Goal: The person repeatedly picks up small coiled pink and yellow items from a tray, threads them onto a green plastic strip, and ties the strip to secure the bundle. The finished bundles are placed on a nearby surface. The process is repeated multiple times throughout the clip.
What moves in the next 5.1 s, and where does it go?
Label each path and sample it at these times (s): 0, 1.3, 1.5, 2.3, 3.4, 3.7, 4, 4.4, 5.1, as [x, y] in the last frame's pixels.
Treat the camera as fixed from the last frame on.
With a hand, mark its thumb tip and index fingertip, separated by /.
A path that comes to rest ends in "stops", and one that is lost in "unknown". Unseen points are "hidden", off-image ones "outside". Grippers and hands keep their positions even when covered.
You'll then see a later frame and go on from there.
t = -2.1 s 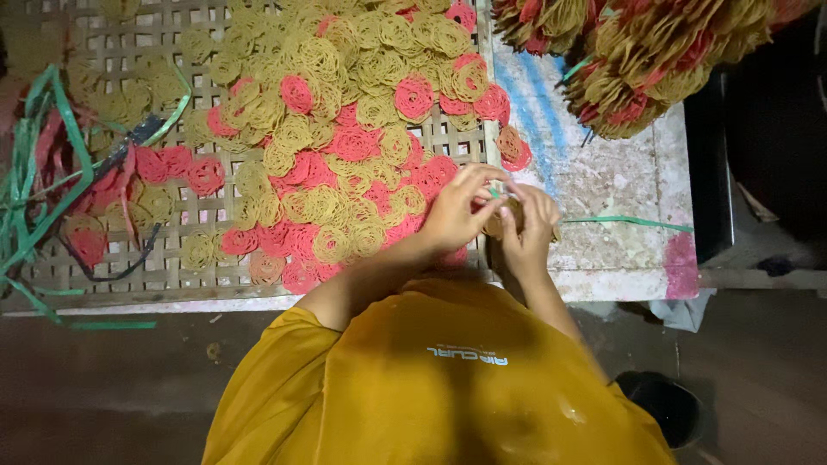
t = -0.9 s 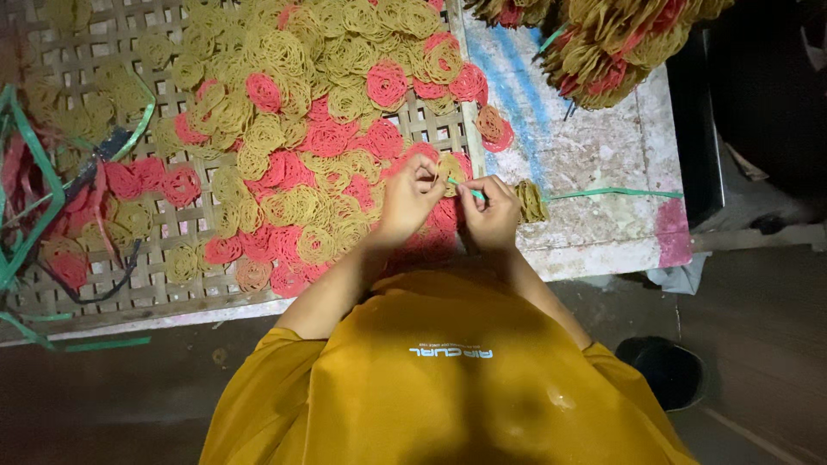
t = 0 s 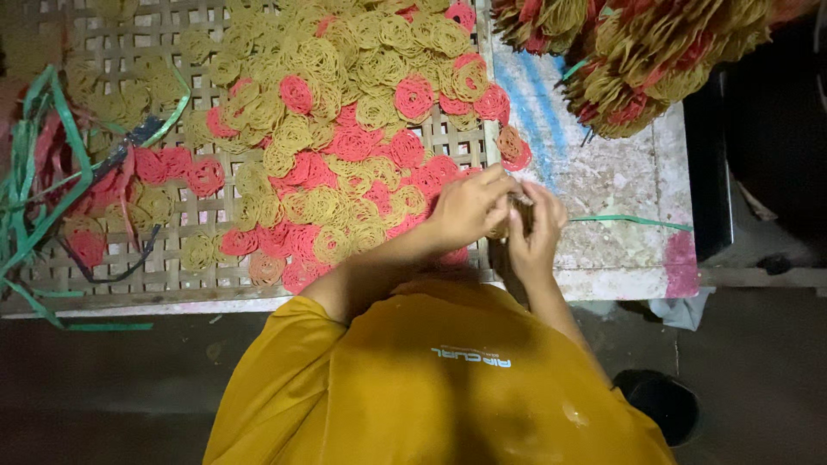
yellow coiled cracker: hidden [474, 193] [499, 192] hidden hidden hidden hidden hidden hidden
yellow coiled cracker: hidden hidden hidden [350, 152] [460, 191] [462, 194] [466, 195] [471, 196] [494, 217]
left hand: [502, 204]/[514, 193] [465, 199]/[478, 186] [476, 197]/[490, 188] [341, 158]/[348, 149] [449, 193]/[454, 186] [453, 197]/[458, 189] [455, 201]/[461, 191] [461, 197]/[472, 191] [485, 207]/[490, 198]
right hand: [518, 211]/[522, 197] [481, 201]/[483, 202] [506, 202]/[507, 194] [486, 206]/[481, 199] [473, 200]/[477, 200] [472, 202]/[478, 203] [471, 206]/[476, 204] [475, 204]/[477, 202] [500, 213]/[500, 203]

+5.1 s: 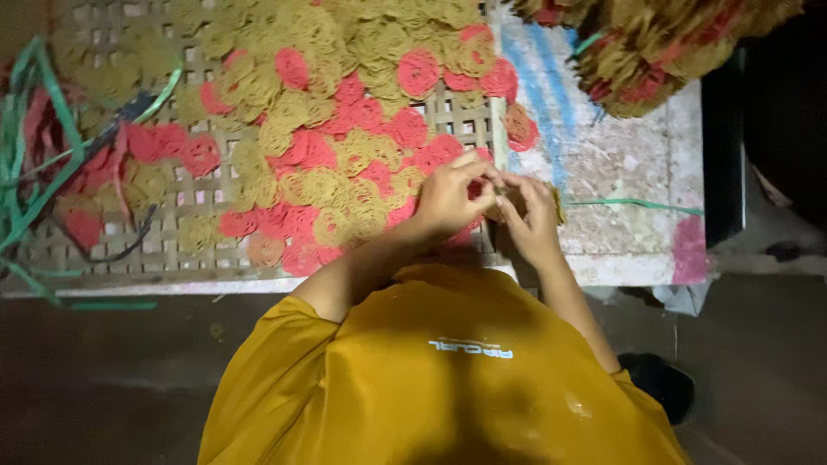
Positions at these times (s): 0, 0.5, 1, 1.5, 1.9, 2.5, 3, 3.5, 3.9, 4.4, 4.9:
green plastic strip with threaded coils: [553, 205] [544, 204] [546, 206] [542, 201] [524, 192] [542, 200] [544, 205] [545, 206] [548, 207] [538, 206] [515, 211]
yellow coiled cracker: hidden [375, 141] [464, 175] [499, 195] [494, 192] hidden hidden hidden hidden hidden hidden
yellow coiled cracker: hidden hidden hidden hidden hidden [334, 150] [458, 162] [468, 167] [491, 184] [491, 201] hidden
left hand: [490, 190]/[495, 180] [370, 150]/[377, 137] [458, 183]/[469, 165] [488, 176]/[491, 168] [388, 177]/[395, 138] [332, 156]/[328, 134] [450, 172]/[452, 151] [462, 180]/[470, 155] [473, 180]/[485, 169] [486, 191]/[498, 165] [460, 200]/[473, 198]
right hand: [505, 196]/[505, 185] [479, 187]/[480, 183] [474, 181]/[480, 184] [523, 181]/[522, 167] [510, 178]/[508, 174] [489, 179]/[488, 173] [468, 180]/[473, 182] [472, 178]/[477, 181] [490, 186]/[495, 180] [502, 189]/[504, 185] [536, 206]/[532, 200]

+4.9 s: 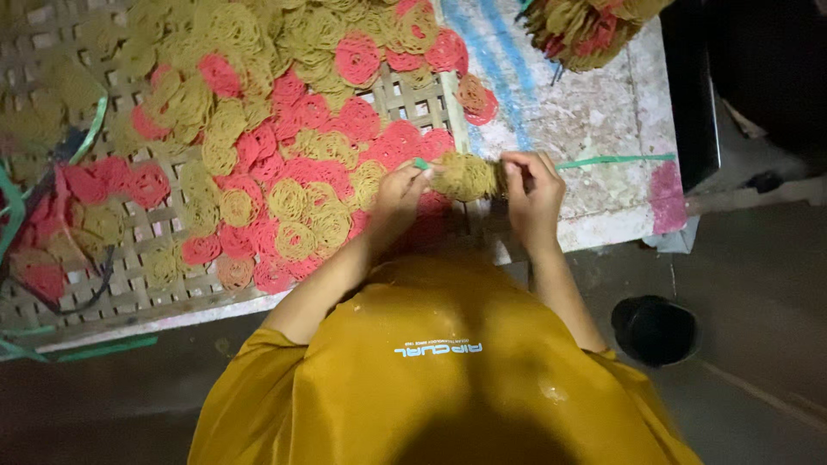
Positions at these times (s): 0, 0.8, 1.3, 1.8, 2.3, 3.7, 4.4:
green plastic strip with threaded coils: [485, 177] [481, 175] [485, 172] [485, 171] [500, 164] [510, 166] [520, 166]
pink coiled cracker: hidden hidden hidden hidden hidden [433, 142] [451, 160]
left hand: [427, 175]/[440, 171] [402, 166]/[416, 166] [408, 161]/[421, 160] [413, 160]/[426, 158] [435, 168]/[439, 165] [416, 151]/[427, 136] [441, 138]/[445, 121]
right hand: [504, 169]/[499, 163] [463, 212]/[467, 184] [473, 203]/[474, 174] [476, 201]/[468, 177] [463, 174]/[458, 150] [436, 150]/[441, 132] [458, 158]/[458, 150]

